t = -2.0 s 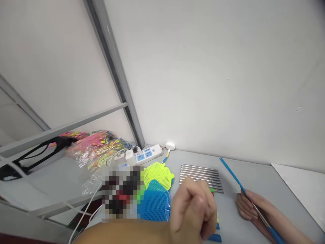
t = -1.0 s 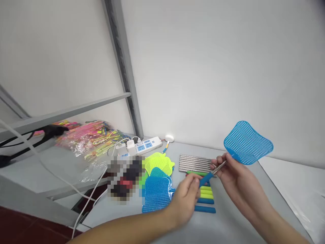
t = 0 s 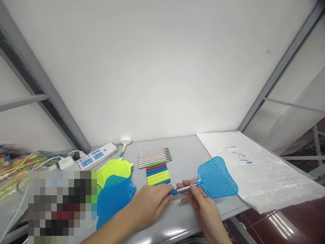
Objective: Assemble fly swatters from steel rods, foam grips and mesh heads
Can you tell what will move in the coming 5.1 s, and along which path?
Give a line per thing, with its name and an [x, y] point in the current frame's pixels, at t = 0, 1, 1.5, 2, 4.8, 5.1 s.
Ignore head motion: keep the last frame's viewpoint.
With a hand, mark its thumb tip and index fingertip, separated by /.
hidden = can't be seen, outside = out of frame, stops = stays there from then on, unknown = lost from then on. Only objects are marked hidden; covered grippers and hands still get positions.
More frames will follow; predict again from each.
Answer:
blue telescopic fly swatter: [190, 186] [208, 169] [216, 157] [210, 143] [137, 183] [138, 198]
left hand: [171, 197]/[175, 194] [143, 171]/[136, 172] [149, 172]/[138, 175] [147, 167]/[139, 172] unknown
right hand: [193, 183]/[185, 182] [240, 166]/[235, 165] [185, 160]/[181, 161] [166, 155]/[163, 158] [234, 168]/[228, 167] [229, 171]/[223, 169]

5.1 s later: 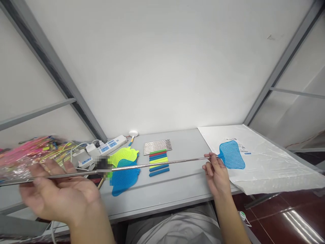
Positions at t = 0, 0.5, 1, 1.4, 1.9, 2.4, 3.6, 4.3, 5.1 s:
blue telescopic fly swatter: [135, 167] [133, 171] [190, 163] [206, 162] [211, 162] [213, 162] [176, 162] [178, 160] [193, 148]
left hand: [50, 172]/[34, 169] [74, 180]/[80, 176] [138, 168]/[143, 166] [138, 169]/[149, 164] [99, 170]/[117, 165] [118, 163]/[114, 162] [88, 163]/[93, 164] [91, 171]/[98, 170] [174, 168]/[177, 166]
right hand: [213, 155]/[209, 154] [210, 157]/[206, 155] [212, 157]/[209, 156] [218, 157]/[215, 155] [227, 155]/[223, 156] [230, 155]/[223, 158] [222, 154]/[217, 156] [217, 148]/[206, 142] [183, 151]/[180, 146]

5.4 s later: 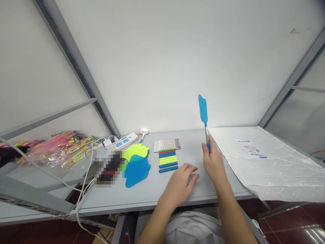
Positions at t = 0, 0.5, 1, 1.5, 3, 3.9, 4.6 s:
blue telescopic fly swatter: [207, 131] [201, 145] [198, 145] stops
blue foam grip: [168, 169] [168, 169] [168, 169] [168, 168] [166, 161] [157, 169] [161, 170]
telescopic steel rod: hidden hidden hidden [165, 140] [194, 154] [186, 166] [187, 166]
left hand: [197, 175]/[201, 171] [160, 156]/[163, 154] [163, 172]/[162, 170] [170, 175]/[168, 173] [156, 158]/[159, 163] [148, 164]/[153, 167] [152, 164]/[155, 167]
right hand: [202, 144]/[204, 135] [200, 154]/[203, 149] [193, 148]/[191, 146] [168, 137]/[168, 138] [202, 159]/[201, 159] [200, 158]/[196, 161] [196, 159]/[194, 162]

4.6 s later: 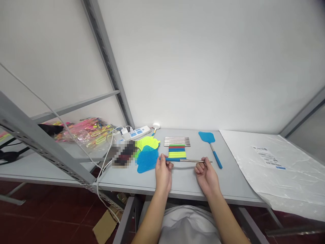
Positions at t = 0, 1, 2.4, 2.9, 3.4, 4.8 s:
blue foam grip: [172, 160] [170, 170] [148, 160] [171, 167] [179, 169] [178, 174]
telescopic steel rod: [196, 161] [188, 168] [153, 146] [181, 159] [189, 162] [190, 169]
blue mesh swatter head: [147, 161] [147, 161] [165, 182] [216, 152] [221, 153] [221, 154]
left hand: [163, 154]/[166, 157] [150, 155]/[170, 157] [153, 156]/[155, 158] [178, 164]/[180, 166] [187, 167]/[189, 171] [189, 172]/[189, 180]
right hand: [206, 157]/[203, 159] [197, 165]/[191, 168] [165, 195]/[165, 187] [222, 154]/[220, 154] [225, 156]/[225, 156] [209, 158]/[213, 168]

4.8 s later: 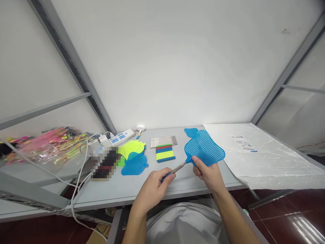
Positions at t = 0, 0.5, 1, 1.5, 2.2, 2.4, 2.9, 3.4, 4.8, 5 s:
blue foam grip: [165, 178] [166, 181] [162, 177] [109, 170] [118, 162] [106, 153] [81, 180] [81, 178] [112, 166] [112, 167]
telescopic steel rod: [176, 169] [178, 173] [179, 170] [188, 160] [199, 157] [191, 157] [186, 164] [186, 160] [202, 159] [201, 160]
blue mesh swatter head: [204, 149] [207, 153] [216, 158] [295, 152] [302, 153] [278, 161] [289, 149] [291, 143] [319, 149] [320, 152]
left hand: [175, 173]/[177, 180] [178, 176]/[181, 178] [172, 175]/[170, 183] [127, 167]/[129, 167] [156, 164]/[150, 161] [143, 173]/[144, 167] [106, 173]/[121, 175] [109, 170]/[124, 166] [112, 161]/[124, 157] [117, 162]/[127, 161]
right hand: [193, 156]/[198, 165] [182, 165]/[184, 172] [191, 162]/[194, 171] [253, 148]/[261, 163] [213, 150]/[214, 166] [207, 151]/[208, 168] [204, 153]/[211, 171] [212, 149]/[218, 166] [266, 150]/[262, 160] [261, 150]/[251, 153]

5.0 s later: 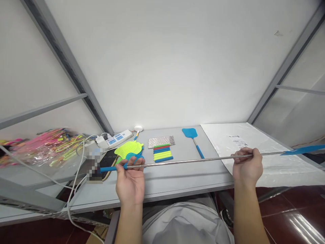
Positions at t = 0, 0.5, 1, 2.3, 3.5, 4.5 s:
blue foam grip: [109, 169] [98, 176] [110, 169] [96, 172] [111, 176] [153, 170]
telescopic steel rod: [198, 160] [190, 162] [183, 160] [157, 165] [165, 167] [190, 163]
blue mesh swatter head: [307, 150] [287, 148] [269, 150] [227, 160] [230, 157] [239, 155]
left hand: [114, 163]/[124, 162] [108, 169]/[121, 169] [120, 164]/[131, 164] [103, 168]/[109, 172] [109, 169]/[111, 181] [138, 161]/[142, 165]
right hand: [256, 149]/[247, 152] [241, 148]/[227, 146] [213, 151]/[198, 149] [205, 151]/[187, 147] [215, 153]/[202, 143] [226, 151]/[214, 142]

